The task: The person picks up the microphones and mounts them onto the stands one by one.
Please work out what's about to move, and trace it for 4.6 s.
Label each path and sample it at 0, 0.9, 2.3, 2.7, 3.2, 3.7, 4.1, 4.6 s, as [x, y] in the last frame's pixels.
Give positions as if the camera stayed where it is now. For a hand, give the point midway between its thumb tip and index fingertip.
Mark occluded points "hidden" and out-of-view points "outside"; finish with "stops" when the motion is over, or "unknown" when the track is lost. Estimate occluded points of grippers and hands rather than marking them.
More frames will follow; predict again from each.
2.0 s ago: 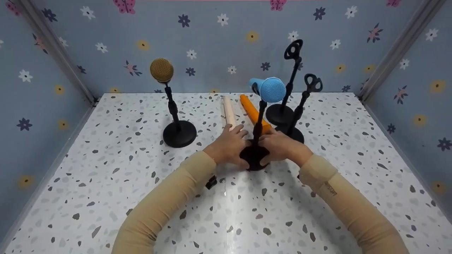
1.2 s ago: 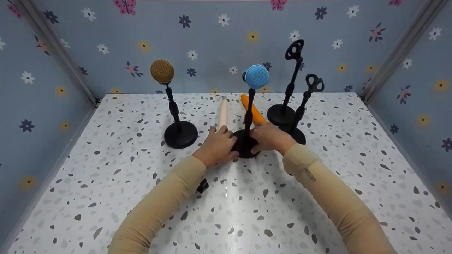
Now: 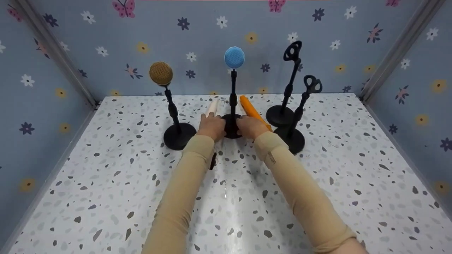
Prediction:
pale pink microphone: [212, 110] [206, 120] [206, 120] [206, 120] [204, 129] [209, 134] [211, 139] [228, 118]
left hand: [219, 127] [219, 125] [203, 116] [188, 135] stops
right hand: [233, 126] [233, 123] [226, 124] [209, 126] [202, 127] [203, 134] [206, 133] [213, 115]

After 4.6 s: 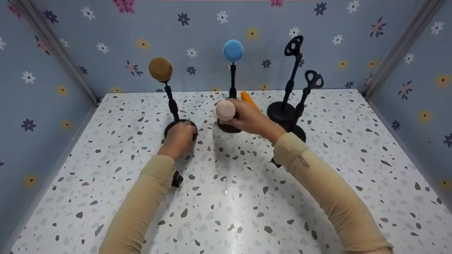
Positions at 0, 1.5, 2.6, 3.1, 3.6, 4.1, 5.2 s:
pale pink microphone: [225, 111] [309, 99] [322, 106] [326, 108] [335, 111] [330, 111] [312, 112]
black microphone stand: [299, 110] [299, 110] [299, 110] [299, 110] [299, 110] [301, 109] [276, 128]
left hand: [190, 131] [190, 132] [214, 128] [272, 119] [297, 102] [297, 107] [275, 126]
right hand: [213, 111] [298, 94] [308, 101] [312, 104] [318, 107] [316, 108] [300, 110]

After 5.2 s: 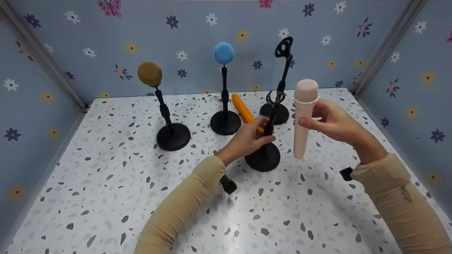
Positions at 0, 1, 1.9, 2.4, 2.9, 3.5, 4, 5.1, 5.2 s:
pale pink microphone: [304, 115] [274, 122] [277, 79] [270, 58] [258, 54] [247, 62] [238, 79] [245, 82] [246, 82]
black microphone stand: [268, 131] [230, 129] [228, 124] [225, 125] stops
left hand: [268, 128] [234, 124] [232, 115] [233, 112] [234, 107] [233, 99] [231, 100] [231, 109] [231, 109]
right hand: [292, 111] [265, 128] [260, 88] [248, 66] [238, 62] [230, 67] [225, 79] [230, 83] [231, 82]

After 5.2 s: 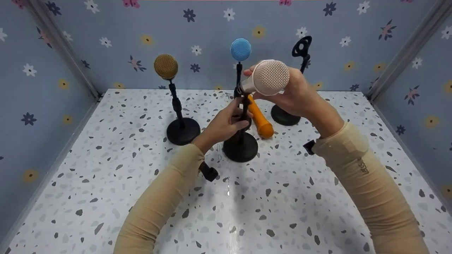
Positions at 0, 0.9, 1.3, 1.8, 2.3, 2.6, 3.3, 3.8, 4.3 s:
pale pink microphone: [263, 80] [260, 76] [257, 79] [255, 80] [254, 80] stops
right hand: [247, 80] [243, 78] [240, 80] [239, 81] [238, 82] [238, 81] [240, 81] [239, 82] [251, 95]

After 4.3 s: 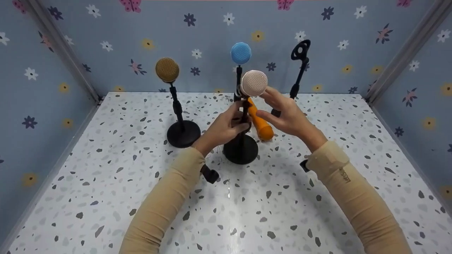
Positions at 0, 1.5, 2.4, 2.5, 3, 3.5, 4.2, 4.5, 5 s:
pale pink microphone: [252, 84] [252, 84] [252, 84] [252, 84] [252, 84] [252, 84] [252, 84] [251, 84] [254, 73]
right hand: [251, 98] [244, 148] stops

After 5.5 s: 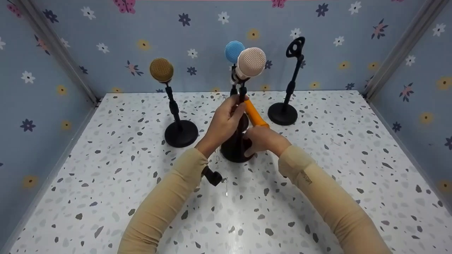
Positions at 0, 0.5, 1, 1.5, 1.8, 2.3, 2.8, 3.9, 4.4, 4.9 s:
left hand: [242, 98] [243, 103] [241, 101] [241, 104] [241, 105] [238, 105] [241, 105] [240, 110] [240, 111] [241, 105]

